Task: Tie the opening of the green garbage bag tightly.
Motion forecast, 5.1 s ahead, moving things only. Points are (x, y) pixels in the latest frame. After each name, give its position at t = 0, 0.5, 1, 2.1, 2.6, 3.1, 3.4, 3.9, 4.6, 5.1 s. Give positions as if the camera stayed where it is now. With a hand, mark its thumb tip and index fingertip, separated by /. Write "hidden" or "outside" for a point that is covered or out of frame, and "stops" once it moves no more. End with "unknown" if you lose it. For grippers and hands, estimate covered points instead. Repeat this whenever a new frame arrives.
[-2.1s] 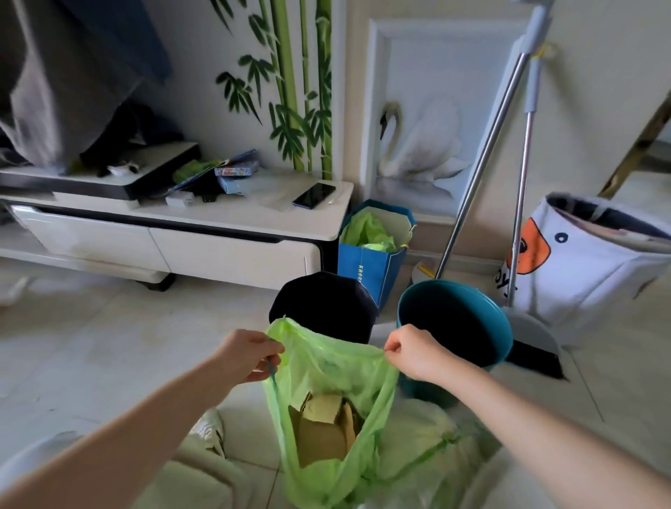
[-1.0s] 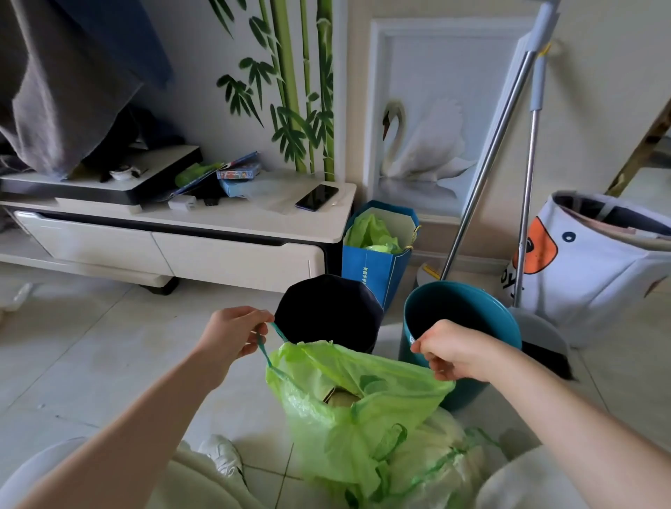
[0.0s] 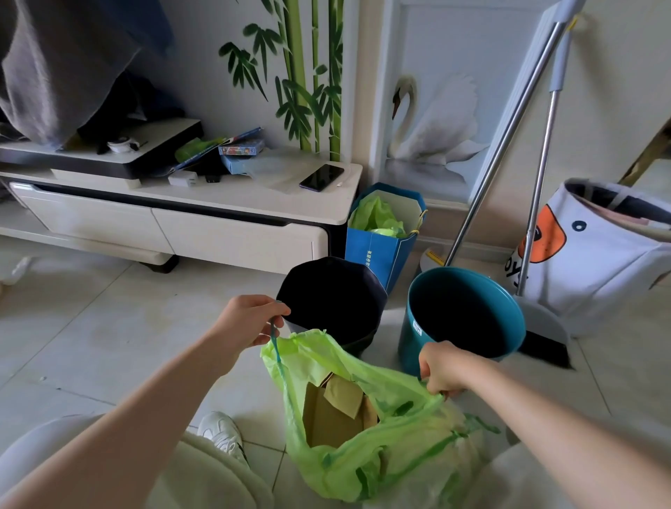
green garbage bag: (346, 420) (345, 415) (347, 427) (371, 423) (370, 419) (360, 429) (359, 429) (351, 437) (354, 443) (351, 444)
left hand: (287, 310)/(289, 316) (302, 285)/(298, 299) (311, 283)/(320, 285) (408, 370)/(392, 322) (381, 334)/(364, 349) (373, 353)/(358, 361) (369, 346)/(347, 360) (362, 362)/(343, 375) (371, 367)/(367, 346) (361, 361)/(364, 358)
right hand: (437, 388)/(433, 386) (403, 303)/(396, 311) (392, 279)/(381, 279) (381, 291)/(365, 284) (399, 265)/(388, 251) (408, 298)/(440, 315) (411, 254)/(433, 274) (405, 260)/(385, 270) (397, 271)/(378, 274) (398, 287)/(387, 255)

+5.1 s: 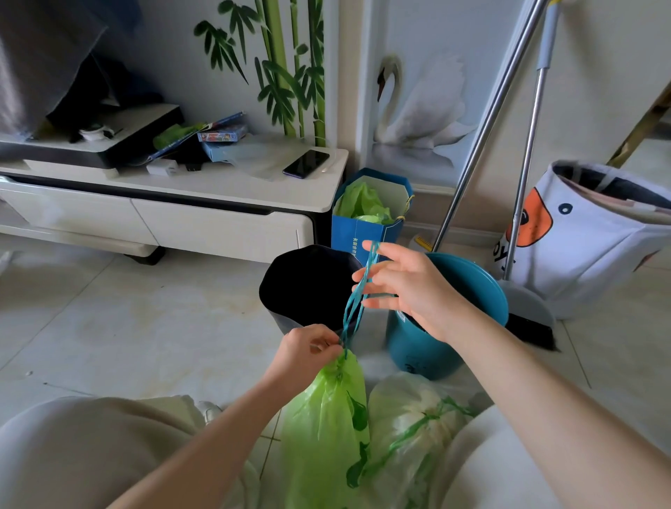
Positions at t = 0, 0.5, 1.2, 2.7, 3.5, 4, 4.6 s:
green garbage bag: (325, 432) (326, 433) (323, 430) (324, 415) (323, 415) (316, 416) (316, 415)
left hand: (339, 350)/(342, 347) (335, 343)/(333, 342) (330, 337)/(330, 338) (337, 336)/(341, 352) (332, 345)/(339, 346) (316, 351)/(316, 342) (322, 347)/(318, 342)
right hand: (372, 276)/(362, 243) (349, 323)/(343, 316) (348, 336)/(365, 337) (344, 336)/(347, 347) (346, 350)/(332, 352) (325, 359)/(326, 354) (325, 349)/(320, 342)

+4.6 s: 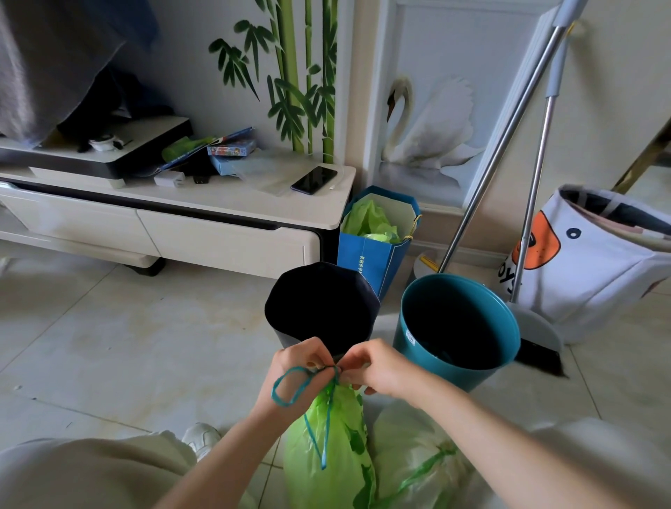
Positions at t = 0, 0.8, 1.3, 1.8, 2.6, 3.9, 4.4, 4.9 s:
green garbage bag: (327, 448) (330, 449) (330, 446) (329, 453) (328, 483) (354, 469) (353, 475) (346, 483)
white garbage bag with green drawstring: (417, 462) (417, 462) (417, 462) (417, 462) (417, 462) (417, 462) (417, 462) outside
left hand: (334, 373)/(330, 368) (338, 375)/(333, 369) (334, 372)/(330, 370) (314, 370)/(318, 365) (277, 376)/(259, 395) (375, 293)/(386, 303) (383, 307)/(395, 310) (379, 313)/(392, 314)
right hand: (337, 375)/(332, 368) (334, 353)/(338, 368) (360, 363)/(381, 371) (397, 324)/(398, 330) (421, 336)/(426, 340) (468, 394)/(468, 405) (472, 421)/(473, 429) (414, 484)/(417, 469)

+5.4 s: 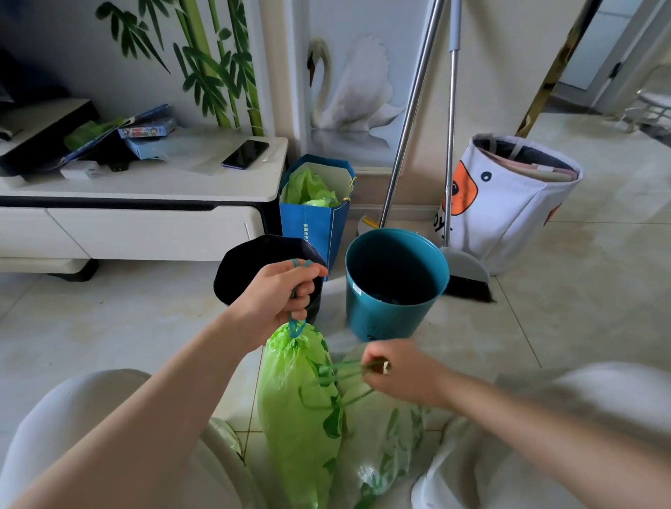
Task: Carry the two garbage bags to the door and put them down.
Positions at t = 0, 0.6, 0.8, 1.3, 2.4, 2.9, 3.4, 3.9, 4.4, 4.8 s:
green garbage bag: (300, 415) (375, 417) (426, 410) (611, 363) hidden hidden hidden hidden hidden hidden
white garbage bag with green drawstring: (377, 425) (469, 442) (554, 457) outside hidden hidden hidden hidden hidden hidden
left hand: (319, 269)/(327, 277) (440, 254)/(439, 273) (509, 242)/(507, 259) outside unknown
right hand: (364, 373)/(365, 378) (508, 282)/(528, 295) (589, 269)/(603, 283) outside unknown

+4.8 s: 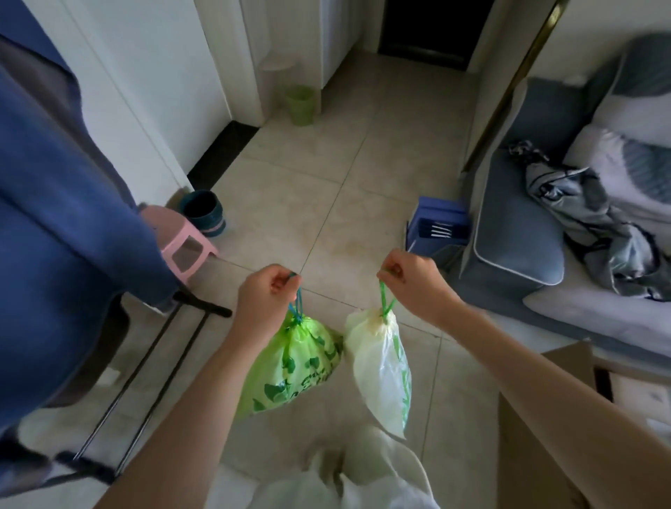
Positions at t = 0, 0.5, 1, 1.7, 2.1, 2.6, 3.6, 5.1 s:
green garbage bag: (290, 362) (351, 156) (364, 62) outside outside outside outside outside
white garbage bag with green drawstring: (380, 367) (398, 172) (396, 78) outside outside outside outside outside
left hand: (297, 277)/(299, 286) (348, 122)/(350, 128) (368, 43)/(366, 51) outside outside outside outside outside
right hand: (380, 271)/(385, 272) (407, 121)/(408, 122) (415, 43)/(415, 44) outside outside outside outside outside

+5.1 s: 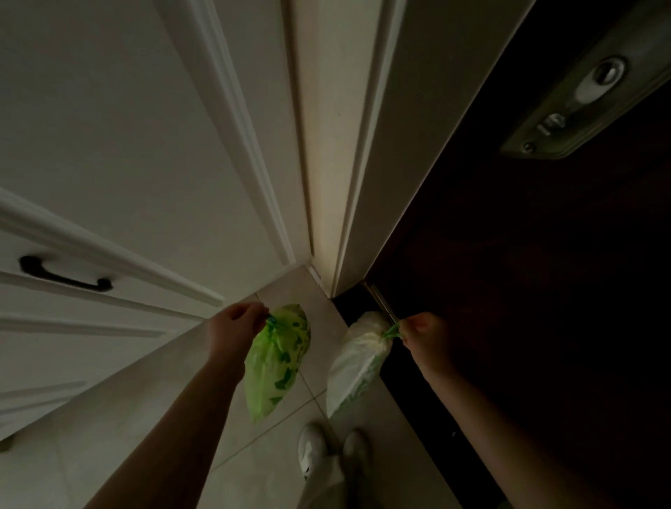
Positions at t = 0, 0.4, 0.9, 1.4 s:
green garbage bag: (276, 357) (295, 320) stops
white garbage bag with green drawstring: (359, 360) (349, 322) (332, 314) (333, 317)
left hand: (259, 306)/(263, 307) (281, 275)/(282, 275) (296, 289)/(298, 285) (290, 284)/(292, 278)
right hand: (401, 322)/(400, 327) (384, 276)/(381, 281) (361, 283)/(363, 289) (367, 290)/(363, 288)

